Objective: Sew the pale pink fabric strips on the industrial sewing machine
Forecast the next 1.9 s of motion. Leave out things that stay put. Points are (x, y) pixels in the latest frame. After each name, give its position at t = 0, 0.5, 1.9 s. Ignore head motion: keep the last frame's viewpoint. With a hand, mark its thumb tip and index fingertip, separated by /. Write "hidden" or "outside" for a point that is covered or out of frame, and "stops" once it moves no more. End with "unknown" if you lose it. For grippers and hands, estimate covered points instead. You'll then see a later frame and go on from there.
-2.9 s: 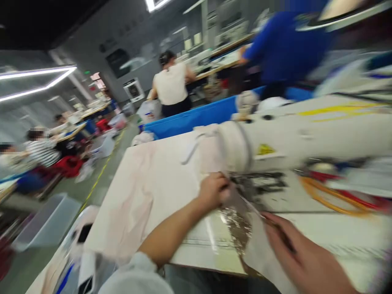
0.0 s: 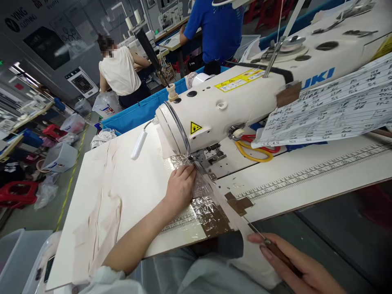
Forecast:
pale pink fabric strip: (232, 214) (228, 231) (210, 210)
wooden-handled awl: (274, 248) (249, 236) (223, 195)
right hand: (261, 245)/(250, 238) (236, 238)/(228, 233) (221, 197)/(216, 197)

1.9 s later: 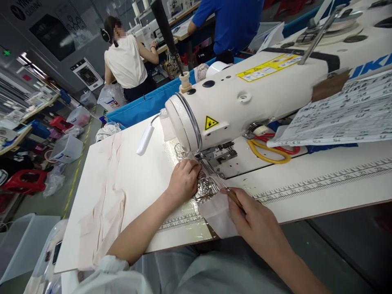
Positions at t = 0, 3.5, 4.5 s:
pale pink fabric strip: (217, 211) (205, 195) (205, 191)
wooden-handled awl: (233, 196) hidden (219, 180)
left hand: (194, 172)/(202, 166) (193, 160)/(193, 160) (197, 161)/(197, 165)

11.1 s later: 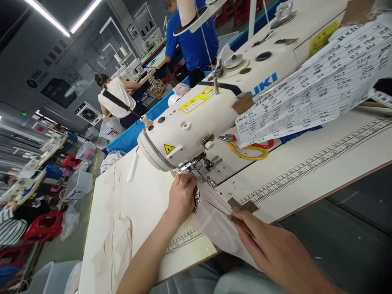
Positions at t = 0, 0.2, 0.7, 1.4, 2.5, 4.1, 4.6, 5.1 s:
pale pink fabric strip: (214, 220) (214, 217) (218, 221) (217, 217) (211, 209) (202, 196) stops
wooden-handled awl: (239, 222) (237, 223) (233, 221) (222, 208) (214, 204) hidden hidden (257, 215)
left hand: (188, 185)/(198, 181) (192, 191)/(199, 180) (189, 194)/(197, 180) (194, 194)/(196, 178) (195, 194)/(194, 180) (233, 259)/(218, 233) unknown
right hand: (243, 223)/(231, 219) (243, 226)/(229, 219) (237, 222)/(225, 214) (229, 211)/(221, 208) (221, 207)/(215, 206) unknown

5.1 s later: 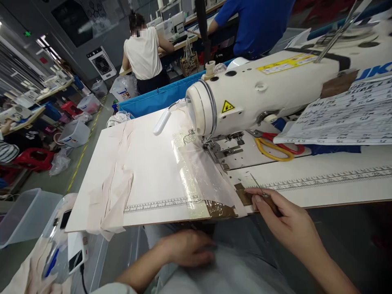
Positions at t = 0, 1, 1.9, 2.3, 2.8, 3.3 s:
pale pink fabric strip: (211, 176) (220, 180) (210, 164) (200, 154) (198, 148) (192, 143)
wooden-handled awl: (268, 200) (270, 199) (271, 200) (270, 198) (257, 190) (219, 182)
left hand: (214, 258)/(219, 253) (216, 172)/(214, 161) (218, 177)/(216, 164) (217, 176)/(215, 163) (213, 168)/(210, 157) (206, 165)/(208, 158)
right hand: (255, 196)/(247, 193) (255, 195)/(247, 191) (255, 196)/(248, 192) (254, 195)/(247, 191) (243, 182)/(239, 178) (214, 174)/(210, 169)

